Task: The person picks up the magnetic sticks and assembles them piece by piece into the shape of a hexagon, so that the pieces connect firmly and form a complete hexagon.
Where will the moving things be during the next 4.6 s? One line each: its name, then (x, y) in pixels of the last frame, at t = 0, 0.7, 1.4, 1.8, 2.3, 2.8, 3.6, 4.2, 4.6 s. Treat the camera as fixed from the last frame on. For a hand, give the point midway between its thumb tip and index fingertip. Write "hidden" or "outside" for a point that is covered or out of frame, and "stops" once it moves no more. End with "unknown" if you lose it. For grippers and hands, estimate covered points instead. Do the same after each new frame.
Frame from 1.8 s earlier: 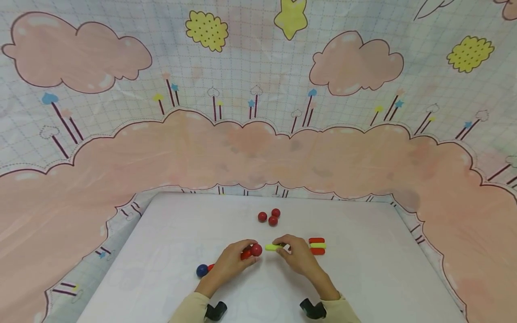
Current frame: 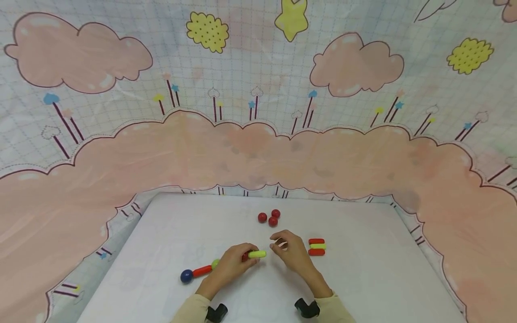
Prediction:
red magnetic ball: (273, 222) (273, 222) (273, 222) (273, 222) (272, 223) (272, 226) (274, 230) (278, 231) (279, 236)
right hand: (265, 242) (272, 224) (270, 221) (268, 222) (268, 222) (268, 225) (270, 229) (273, 229) (275, 235)

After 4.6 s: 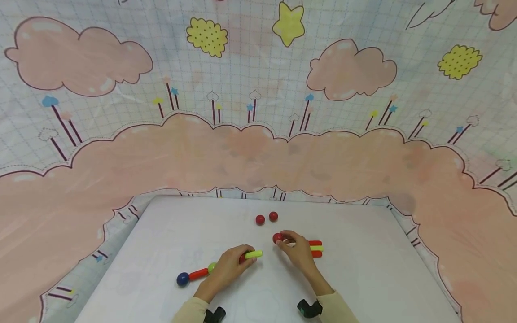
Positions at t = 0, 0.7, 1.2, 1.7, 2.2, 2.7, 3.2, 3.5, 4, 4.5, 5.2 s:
magnetic stick and ball chain with blue end: (212, 267) (212, 267) (212, 266) (206, 270) (203, 273) stops
red magnetic ball: (277, 238) (274, 244) (266, 247) (261, 252) (259, 255) stops
right hand: (273, 237) (269, 243) (262, 246) (256, 252) (259, 250) (275, 244) (287, 245) (294, 247) (303, 251) (307, 254) (310, 258)

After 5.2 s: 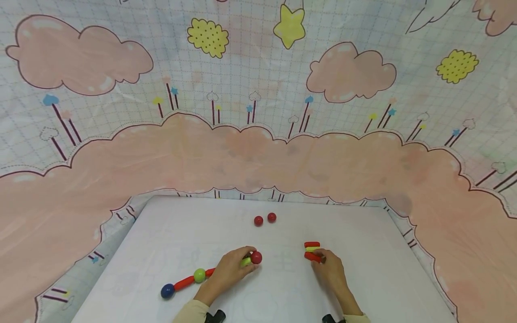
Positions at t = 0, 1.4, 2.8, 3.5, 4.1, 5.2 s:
magnetic stick and ball chain with blue end: (200, 275) (200, 276) (200, 275) (199, 276) (191, 278) (189, 278)
red magnetic stick: (313, 257) (292, 248) (270, 253) (270, 255) (263, 260) (261, 257)
right hand: (309, 258) (287, 248) (264, 253) (265, 254) (262, 256) (271, 222)

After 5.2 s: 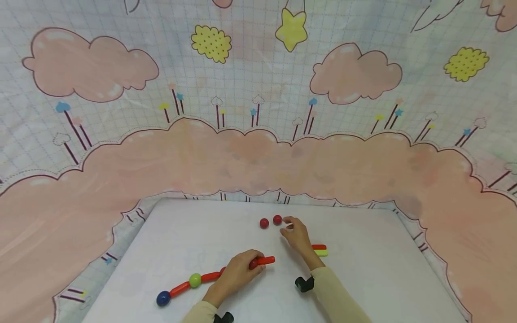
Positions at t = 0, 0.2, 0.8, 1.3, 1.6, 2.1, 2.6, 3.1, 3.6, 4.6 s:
red magnetic ball: (277, 220) (277, 220) (277, 221) (280, 222) (282, 221) (282, 223) (283, 229) (283, 237) (280, 247) (276, 253)
right hand: (276, 225) (274, 222) (272, 220) (275, 221) (276, 220) (278, 221) (278, 227) (278, 236) (275, 246) (272, 251)

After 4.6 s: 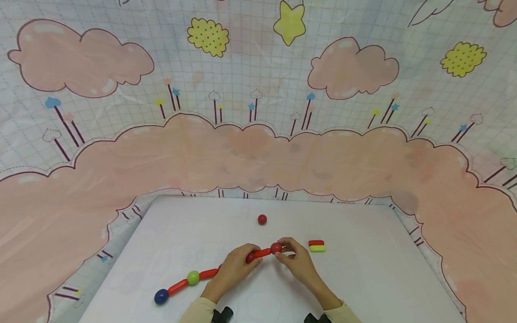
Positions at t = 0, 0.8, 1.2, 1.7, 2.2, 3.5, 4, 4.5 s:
yellow magnetic stick: (317, 249) (317, 249) (317, 249) (317, 250) (313, 253) (296, 247) (293, 245) (291, 248)
right hand: (271, 247) (307, 246) (312, 247) (313, 252) (309, 253) (291, 248) (288, 246) (285, 248)

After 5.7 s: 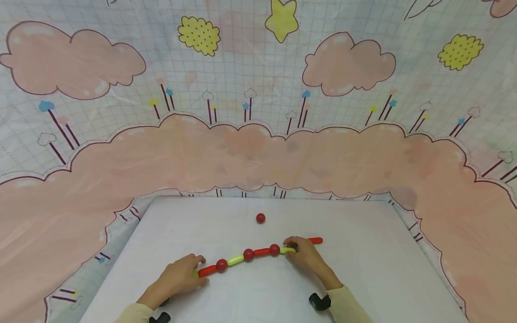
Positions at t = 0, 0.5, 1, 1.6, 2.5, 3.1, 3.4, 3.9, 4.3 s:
magnetic stick and ball chain with blue end: (202, 273) (196, 272) (200, 269) (207, 269) (207, 270) (212, 272) (217, 272) (223, 272) (228, 274)
yellow magnetic stick: (235, 260) (235, 259) (236, 253) (235, 246) stops
red magnetic ball: (249, 255) (249, 254) (250, 250) (249, 245) (249, 243) (250, 243) (247, 242) stops
red magnetic stick: (262, 252) (262, 251) (263, 249) (262, 245) (262, 244) (262, 244) (260, 243) (258, 238) (257, 238)
red magnetic ball: (274, 249) (275, 250) (275, 248) (274, 245) (274, 245) (275, 244) (272, 243) (270, 238) (269, 236)
yellow magnetic stick: (287, 249) (287, 250) (288, 249) (286, 248) (286, 247) (286, 247) (284, 247) (280, 242) (279, 240)
left hand: (202, 272) (196, 276) (200, 274) (206, 269) (202, 273) (211, 279) (216, 277) (223, 275) (229, 277)
right hand: (280, 249) (279, 250) (280, 250) (279, 248) (279, 248) (279, 247) (277, 246) (274, 242) (273, 241)

